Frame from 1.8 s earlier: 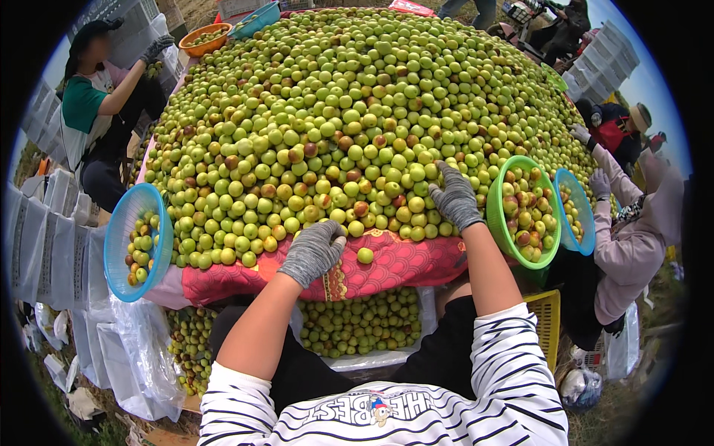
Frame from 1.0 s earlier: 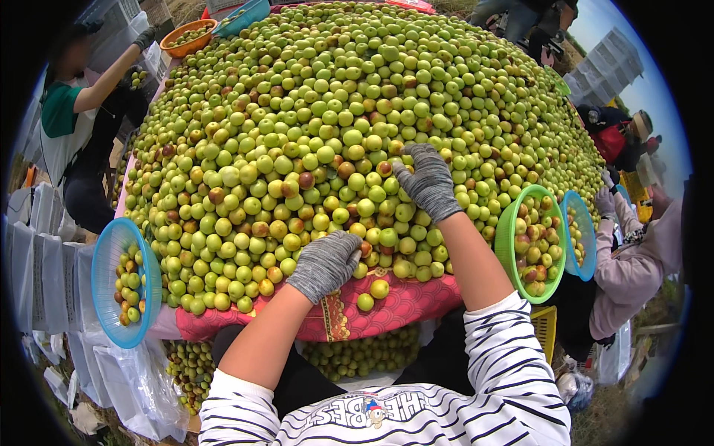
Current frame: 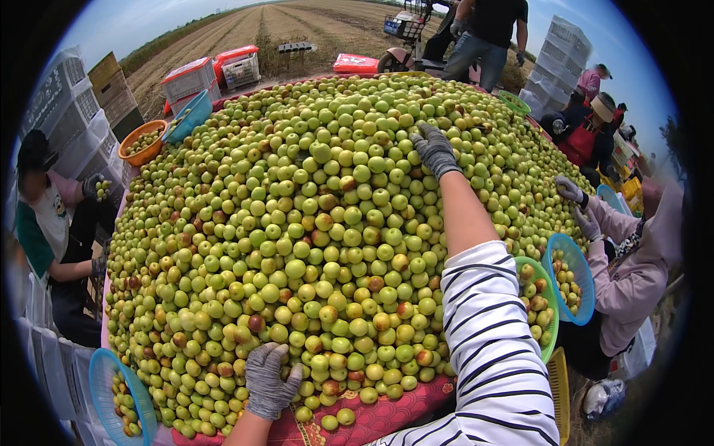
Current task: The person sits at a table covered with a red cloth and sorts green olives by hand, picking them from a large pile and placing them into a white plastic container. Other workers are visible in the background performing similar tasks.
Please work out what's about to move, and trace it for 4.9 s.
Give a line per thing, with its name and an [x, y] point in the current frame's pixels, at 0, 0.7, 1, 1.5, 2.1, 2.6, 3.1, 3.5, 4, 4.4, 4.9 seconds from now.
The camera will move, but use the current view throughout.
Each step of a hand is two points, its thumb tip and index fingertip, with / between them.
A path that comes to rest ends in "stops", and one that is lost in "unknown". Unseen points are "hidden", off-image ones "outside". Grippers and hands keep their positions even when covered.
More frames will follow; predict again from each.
handful of red-blushed green olives: hidden hidden hidden hidden hidden hidden hidden hidden [274, 370] [281, 372] [297, 387]
left hand: [297, 367]/[285, 350] [248, 343]/[224, 323] [264, 346]/[239, 323] [294, 356]/[251, 320] [299, 359]/[252, 319] [276, 357]/[240, 328] [270, 357]/[246, 331] [255, 357]/[274, 332] [241, 341]/[271, 338] [252, 346]/[278, 337] [287, 363]/[300, 363]
right hand: [411, 135]/[419, 124] [403, 142]/[414, 128] [397, 158]/[399, 140] [315, 203]/[313, 197] [228, 261]/[235, 228] [380, 158]/[394, 139] [358, 156]/[374, 151] [274, 306]/[280, 286] [465, 210]/[474, 197] [474, 200]/[486, 182] [397, 318]/[406, 297]

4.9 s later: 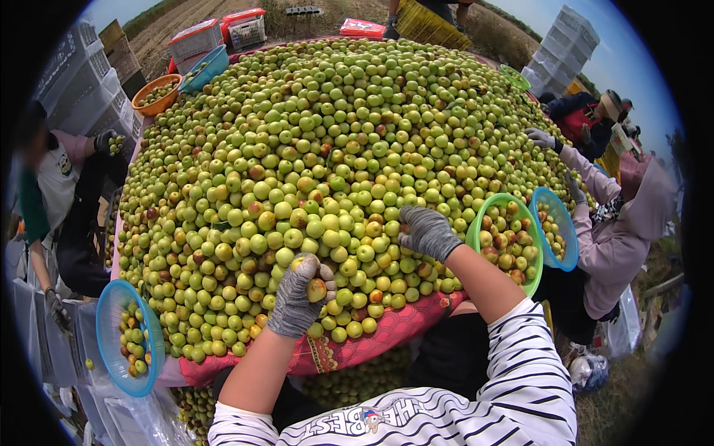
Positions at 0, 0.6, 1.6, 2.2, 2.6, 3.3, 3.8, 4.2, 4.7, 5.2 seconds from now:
handful of red-blushed green olives: [314, 285] [280, 270] [231, 262] [264, 251] [252, 260] [213, 258] [256, 268] [260, 272] [248, 252] [251, 252]
left hand: [307, 259]/[317, 263] [264, 247]/[283, 242] [203, 236]/[226, 242] [254, 221]/[247, 214] [220, 228]/[242, 212] [198, 237]/[205, 229] [234, 237]/[257, 227] [237, 245]/[259, 223] [221, 241]/[237, 214] [224, 242]/[239, 216]
right hand: [399, 237]/[407, 220] [350, 240]/[350, 230] [283, 191]/[289, 182] [176, 294]/[153, 262] [197, 206]/[206, 189] [276, 227]/[280, 201] [249, 239]/[243, 218] [242, 255]/[245, 213] [355, 202]/[359, 189] [401, 170]/[406, 157]

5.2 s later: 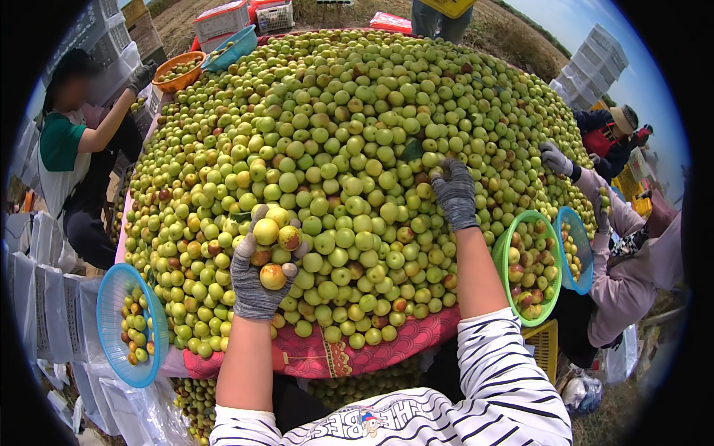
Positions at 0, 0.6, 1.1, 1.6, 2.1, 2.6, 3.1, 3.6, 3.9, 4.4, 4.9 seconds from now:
handful of red-blushed green olives: [273, 250] [276, 251] [277, 251] [290, 242] [281, 241] [278, 239] [277, 242] [270, 247] stops
left hand: [245, 237]/[263, 209] [248, 239]/[268, 210] [251, 238]/[269, 211] [269, 232]/[285, 204] [255, 227]/[271, 200] [254, 226]/[268, 199] [253, 230]/[266, 203] [243, 235]/[260, 206] stops
right hand: [434, 174]/[440, 162] [415, 175]/[425, 160] [421, 131]/[421, 125] [324, 160]/[318, 137] [347, 145]/[339, 134] [305, 176]/[317, 153] [347, 172]/[354, 163] [375, 187]/[375, 171] [438, 158]/[454, 144] [417, 181]/[429, 168] [452, 189]/[453, 180]

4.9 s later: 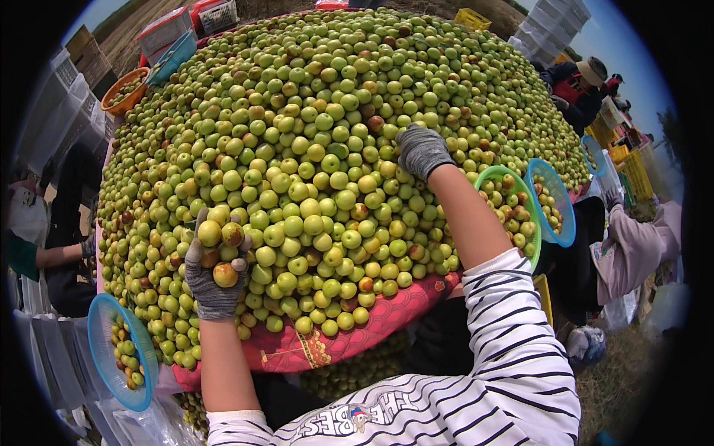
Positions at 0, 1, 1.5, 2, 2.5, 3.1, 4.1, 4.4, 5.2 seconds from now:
handful of red-blushed green olives: [221, 250] [220, 251] [219, 250] [217, 251] [217, 254] [221, 252] [256, 356] [303, 390] [173, 387]
reddish-brown olive: hidden hidden hidden hidden hidden [392, 139] [392, 345] hidden hidden
left hand: [192, 243]/[206, 209] [191, 246]/[207, 210] [190, 243]/[206, 209] [191, 246]/[206, 212] [190, 246]/[204, 213] [192, 245]/[206, 213] [225, 356]/[241, 319] [278, 387]/[295, 356] [154, 397]/[155, 365]
right hand: [407, 156]/[407, 146] [525, 151]/[522, 149] [362, 163]/[371, 146] [482, 131]/[483, 127] [448, 104]/[452, 99] [396, 151]/[386, 129] [391, 359]/[385, 337] [372, 365]/[371, 348] [374, 365]/[361, 354]

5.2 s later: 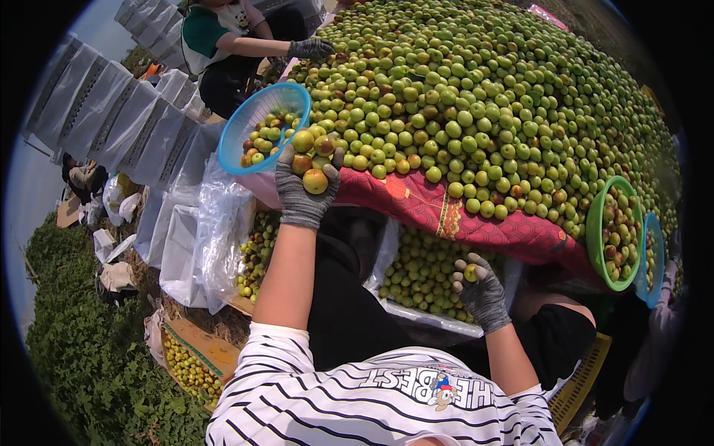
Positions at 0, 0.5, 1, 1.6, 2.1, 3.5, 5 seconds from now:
handful of red-blushed green olives: [312, 157] [274, 138] hidden hidden hidden hidden hidden
handful of green olives: hidden hidden [484, 207] [470, 239] hidden hidden hidden
left hand: [289, 148]/[313, 133] [270, 128]/[280, 125] [465, 224]/[460, 174] [462, 263]/[476, 224] [485, 214]/[486, 199] [462, 148]/[467, 132] [420, 126]/[435, 127]
right hand: [480, 268]/[473, 256] [469, 273]/[471, 255] [495, 215]/[508, 202] [482, 237]/[483, 225] [462, 272]/[465, 265] [470, 164]/[479, 138] [455, 168]/[459, 147]

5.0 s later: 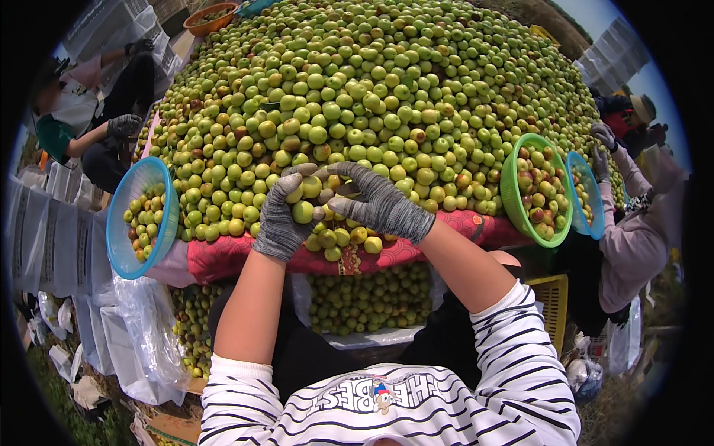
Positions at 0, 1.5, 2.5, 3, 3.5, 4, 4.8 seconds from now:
left hand: [279, 172]/[299, 163] [361, 273]/[360, 219] [374, 194]/[364, 157] [367, 222]/[368, 183] [194, 275]/[172, 252] [356, 265]/[326, 198] [376, 267]/[361, 202]
right hand: [333, 202]/[333, 172] [376, 262]/[374, 221] [401, 201]/[404, 178] [375, 205]/[382, 185] [351, 195]/[354, 168] [400, 207]/[403, 191] [379, 216]/[377, 201]

